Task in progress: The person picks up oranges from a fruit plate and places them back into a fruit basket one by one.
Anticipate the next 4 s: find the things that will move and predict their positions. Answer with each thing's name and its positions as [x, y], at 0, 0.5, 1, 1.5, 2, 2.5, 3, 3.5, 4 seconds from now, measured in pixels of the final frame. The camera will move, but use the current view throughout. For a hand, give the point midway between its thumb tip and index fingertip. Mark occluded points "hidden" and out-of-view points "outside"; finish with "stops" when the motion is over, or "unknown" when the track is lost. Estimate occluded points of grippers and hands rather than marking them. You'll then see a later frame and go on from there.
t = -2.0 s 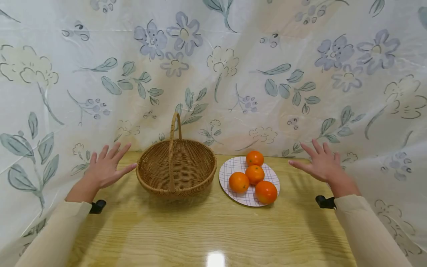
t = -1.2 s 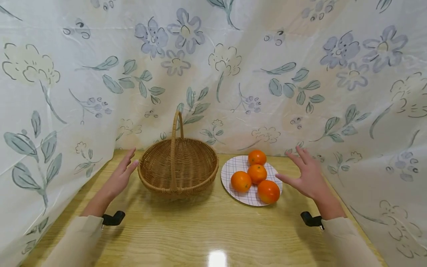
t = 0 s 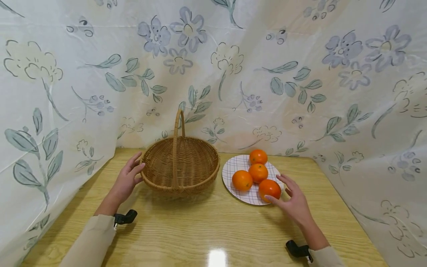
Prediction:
orange: [270, 191] [270, 191] [269, 191] [270, 191] [270, 190] [263, 184] [250, 175] [238, 168] [226, 161]
right hand: [273, 187] [271, 187] [270, 188] [270, 189] [270, 187] [264, 181] [251, 174] [239, 166] [226, 158]

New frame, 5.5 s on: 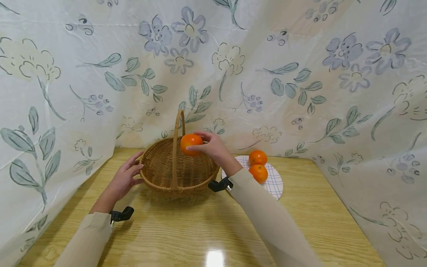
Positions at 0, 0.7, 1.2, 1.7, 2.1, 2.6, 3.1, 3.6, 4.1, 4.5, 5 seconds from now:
orange: [191, 145] [178, 147] [174, 154] [163, 161] [162, 161] [182, 172] stops
right hand: [191, 141] [176, 144] [172, 151] [168, 158] [168, 160] [170, 157] [188, 149] [221, 147] [254, 155] [268, 166] [264, 173]

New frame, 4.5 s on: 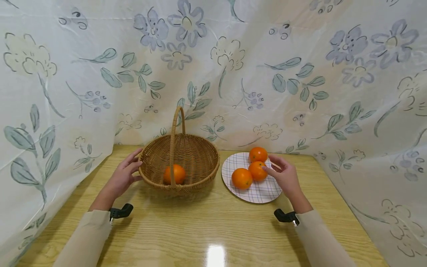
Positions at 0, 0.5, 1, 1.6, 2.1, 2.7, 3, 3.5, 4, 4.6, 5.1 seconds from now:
orange: [258, 171] [258, 171] [259, 171] [259, 172] [261, 173] [262, 174] [261, 172] [255, 170] [239, 161] [213, 149] [198, 143]
right hand: [268, 161] [264, 169] [261, 168] [261, 168] [264, 168] [265, 170] [263, 169] [257, 166] [241, 158] [214, 145] [199, 139]

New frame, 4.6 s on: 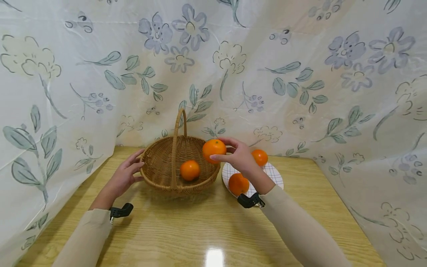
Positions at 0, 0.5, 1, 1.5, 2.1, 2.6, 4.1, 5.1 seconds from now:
orange: [214, 151] [200, 145] [186, 142] [178, 143] [175, 148] [171, 153] [174, 167] [174, 167]
right hand: [215, 147] [200, 141] [186, 139] [179, 139] [175, 145] [172, 149] [206, 142] [249, 167]

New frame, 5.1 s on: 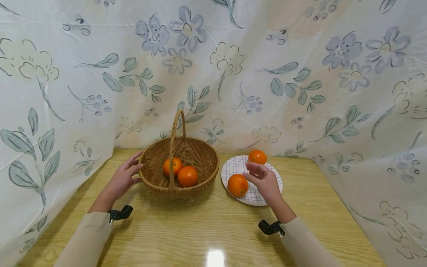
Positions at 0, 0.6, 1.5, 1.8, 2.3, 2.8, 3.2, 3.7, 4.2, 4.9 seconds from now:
orange: [238, 185] [238, 185] [236, 188] [236, 189] [236, 189] [235, 187] [234, 183] [227, 174] [216, 165] [203, 150]
right hand: [246, 169] [240, 183] [237, 185] [237, 185] [237, 186] [238, 183] [236, 179] [229, 171] [218, 160] [206, 144]

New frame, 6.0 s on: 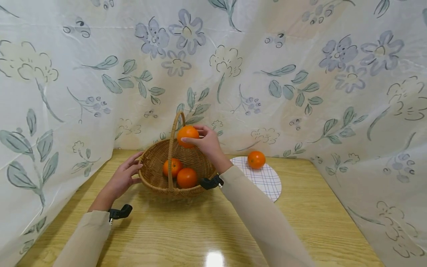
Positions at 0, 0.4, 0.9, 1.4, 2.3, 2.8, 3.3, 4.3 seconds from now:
orange: [188, 137] [185, 141] [184, 145] [185, 150] [183, 153] [182, 152] [194, 170] [194, 170]
right hand: [188, 133] [185, 136] [184, 141] [184, 146] [184, 149] [184, 149] [189, 145] [217, 146]

